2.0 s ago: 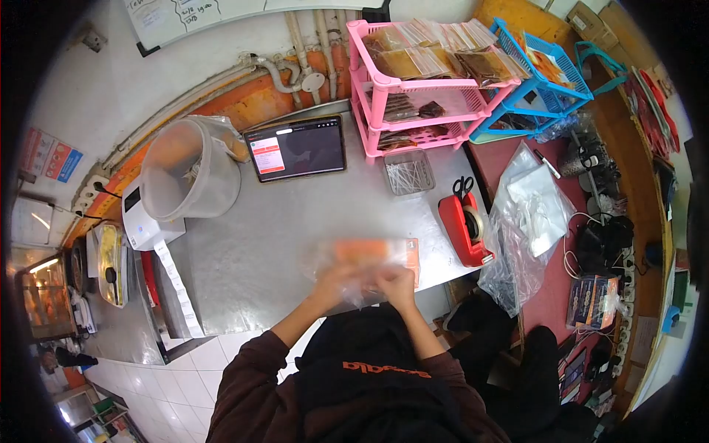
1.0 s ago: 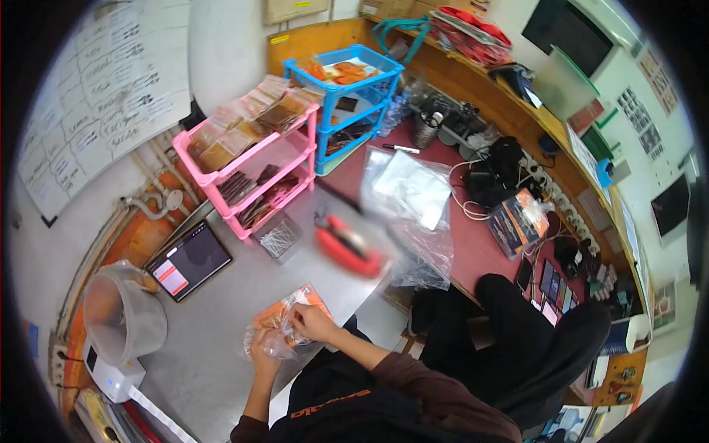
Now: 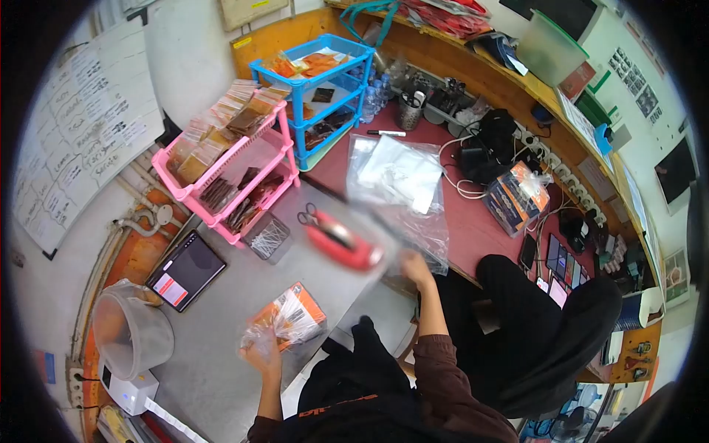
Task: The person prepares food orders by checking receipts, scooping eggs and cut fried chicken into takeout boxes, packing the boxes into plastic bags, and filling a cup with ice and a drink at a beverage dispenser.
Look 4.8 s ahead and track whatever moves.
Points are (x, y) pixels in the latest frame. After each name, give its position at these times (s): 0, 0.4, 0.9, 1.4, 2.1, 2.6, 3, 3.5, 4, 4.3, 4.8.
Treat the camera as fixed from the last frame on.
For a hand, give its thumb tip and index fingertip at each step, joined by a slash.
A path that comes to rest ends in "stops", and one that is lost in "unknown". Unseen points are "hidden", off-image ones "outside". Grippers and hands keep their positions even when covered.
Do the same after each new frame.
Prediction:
orange takeout boxes in a clear plastic bag: (286, 320) (286, 324) (437, 406) outside (624, 367) (648, 306) (668, 247) (660, 239) stops
long printed order receipt: hidden hidden hidden hidden hidden hidden hidden hidden (683, 255) (675, 241) (671, 290)
left hand: (274, 329)/(266, 330) (262, 341)/(258, 338) (465, 429)/(472, 411) (606, 438)/(604, 438) (652, 364)/(653, 359) (676, 298)/(674, 298) (688, 240)/(682, 237) (676, 235)/(674, 227) (649, 284)/(650, 287) (643, 284)/(642, 291) (652, 288)/(653, 286)
right hand: (394, 257)/(396, 253) (395, 258)/(395, 260) (469, 417)/(465, 417) outside (635, 371)/(633, 370) (666, 329)/(669, 330) (678, 272)/(682, 272) (675, 261)/(676, 259) (653, 298)/(654, 294) (676, 242)/(682, 244) (669, 286)/(668, 286)

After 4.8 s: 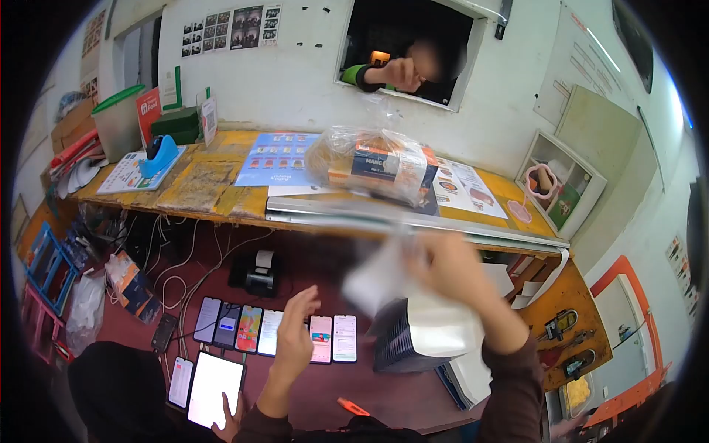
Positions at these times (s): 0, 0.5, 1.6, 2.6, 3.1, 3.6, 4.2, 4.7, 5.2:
long printed order receipt: (379, 275) (387, 351) (412, 367) (407, 368) (415, 372) (418, 370) (414, 366) (405, 359) (389, 349)
left hand: (308, 310)/(315, 303) (395, 389)/(367, 366) (384, 401)/(358, 409) (379, 410)/(354, 415) (386, 410)/(360, 415) (387, 408)/(361, 414) (384, 406)/(359, 411) (378, 403)/(354, 406) (360, 401)/(342, 402)
right hand: (403, 258)/(411, 257) (374, 351)/(383, 353) (416, 323)/(405, 317) (417, 321)/(404, 316) (422, 322)/(411, 316) (427, 320)/(414, 315) (422, 319)/(410, 313) (416, 314)/(405, 308) (402, 302)/(392, 300)

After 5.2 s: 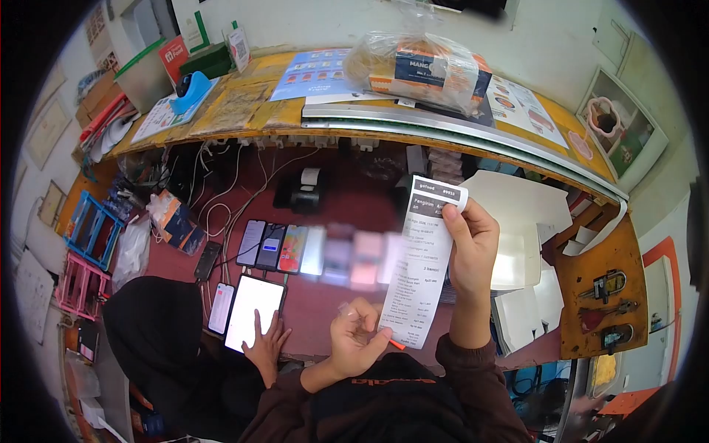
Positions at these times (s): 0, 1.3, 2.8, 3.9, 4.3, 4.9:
long printed order receipt: (424, 262) (305, 174) hidden (426, 366) (398, 345) (351, 323)
short curled receipt: (310, 176) hidden (319, 207) (368, 136) stops
orange highlighter: (397, 344) (397, 344) (397, 344) (397, 344) (397, 344) (379, 331)
left hand: (388, 329)/(368, 328) (292, 188)/(291, 196) (303, 197)/(303, 195) (364, 143)/(366, 129) (361, 162)/(357, 127) (355, 335)/(350, 322)
right hand: (447, 208)/(435, 205) (299, 169)/(307, 158) (356, 322)/(359, 322) (427, 351)/(430, 355) (399, 328)/(397, 329) (375, 325)/(377, 320)

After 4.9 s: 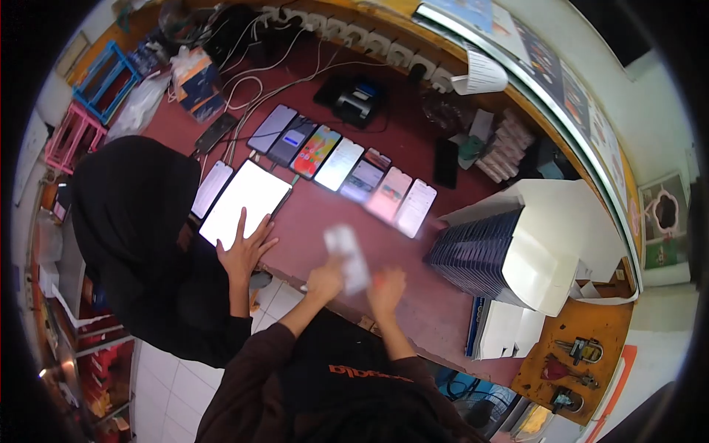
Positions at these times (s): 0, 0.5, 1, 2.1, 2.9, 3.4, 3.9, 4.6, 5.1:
long printed order receipt: (348, 258) (360, 267) (362, 262) (364, 265) (333, 291) (142, 427) (98, 394) (83, 351) (77, 325)
orange highlighter: (380, 284) (375, 290) (370, 296) (390, 289) hidden hidden hidden hidden hidden
left hand: (347, 273)/(347, 256) (358, 291)/(360, 258) (360, 298)/(359, 261) (361, 300)/(373, 260) (341, 301)/(340, 293) (143, 432)/(138, 429) (98, 396)/(95, 393) (93, 297)/(92, 292) (78, 325)/(76, 323)
right hand: (376, 273)/(380, 268) (389, 277)/(390, 274) (368, 297)/(371, 290) (384, 288)/(388, 283) (392, 287)/(406, 274) (149, 435)/(144, 424) (98, 328)/(98, 326) (152, 161)/(148, 163) (96, 310)/(100, 319)

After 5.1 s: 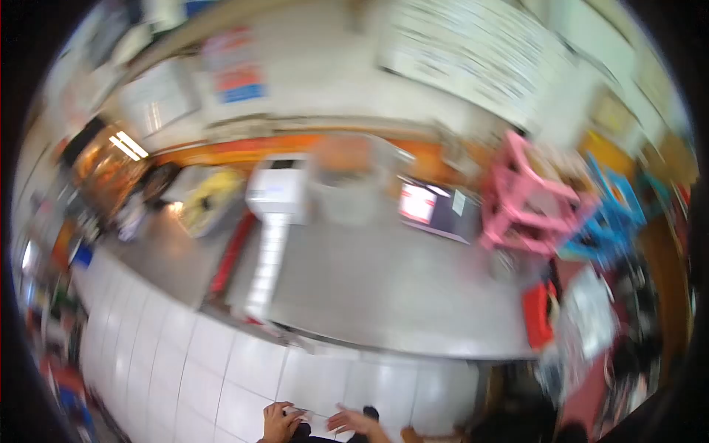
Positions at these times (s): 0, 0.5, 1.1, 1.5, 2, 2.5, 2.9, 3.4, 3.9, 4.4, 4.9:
long printed order receipt: (296, 415) (150, 362) (93, 189) (90, 151) (104, 186) (115, 208) (123, 221) (71, 246) (55, 283) hidden hidden
open orange and navy takeout box: hidden (183, 15) (160, 22) (77, 92) (158, 258) (163, 268) (163, 253) (154, 243) stops
left hand: (298, 418)/(298, 413) (144, 353)/(149, 351) (94, 191)/(93, 186) (88, 153)/(89, 148) (162, 249)/(168, 252) (156, 249)/(161, 254) (118, 213)/(123, 215) (72, 243)/(75, 241) (51, 281)/(52, 277) unknown
right hand: (335, 411)/(328, 421) (143, 354)/(151, 356) (114, 76)/(122, 65) (62, 150)/(65, 133) (140, 240)/(148, 236) (167, 249)/(171, 248) (171, 230)/(174, 226) (67, 249)/(68, 242) (58, 283)/(60, 284) (55, 349)/(54, 352) (74, 375)/(75, 376)

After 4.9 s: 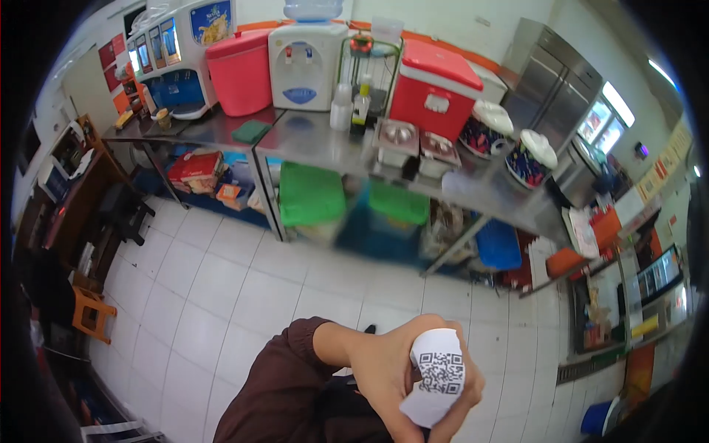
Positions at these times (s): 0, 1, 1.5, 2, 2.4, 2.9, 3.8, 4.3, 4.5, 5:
long printed order receipt: (435, 374) (456, 36) (445, 25) (470, 61) (515, 208) outside hidden hidden hidden hidden
red cooler lid: (440, 63) (441, 21) (429, 10) (453, 36) (489, 57) hidden hidden hidden hidden hidden
white wrapped rice portion: hidden hidden hidden (523, 103) (433, 345) outside hidden hidden hidden hidden
left hand: outside/(454, 414) (454, 40)/(453, 30) (443, 24)/(442, 18) (466, 61)/(469, 52) (518, 216)/(517, 215) outside unknown
right hand: (421, 412)/(421, 409) (476, 31)/(476, 27) (425, 78)/(426, 77) (518, 102)/(533, 102) (446, 361)/(444, 350) outside unknown

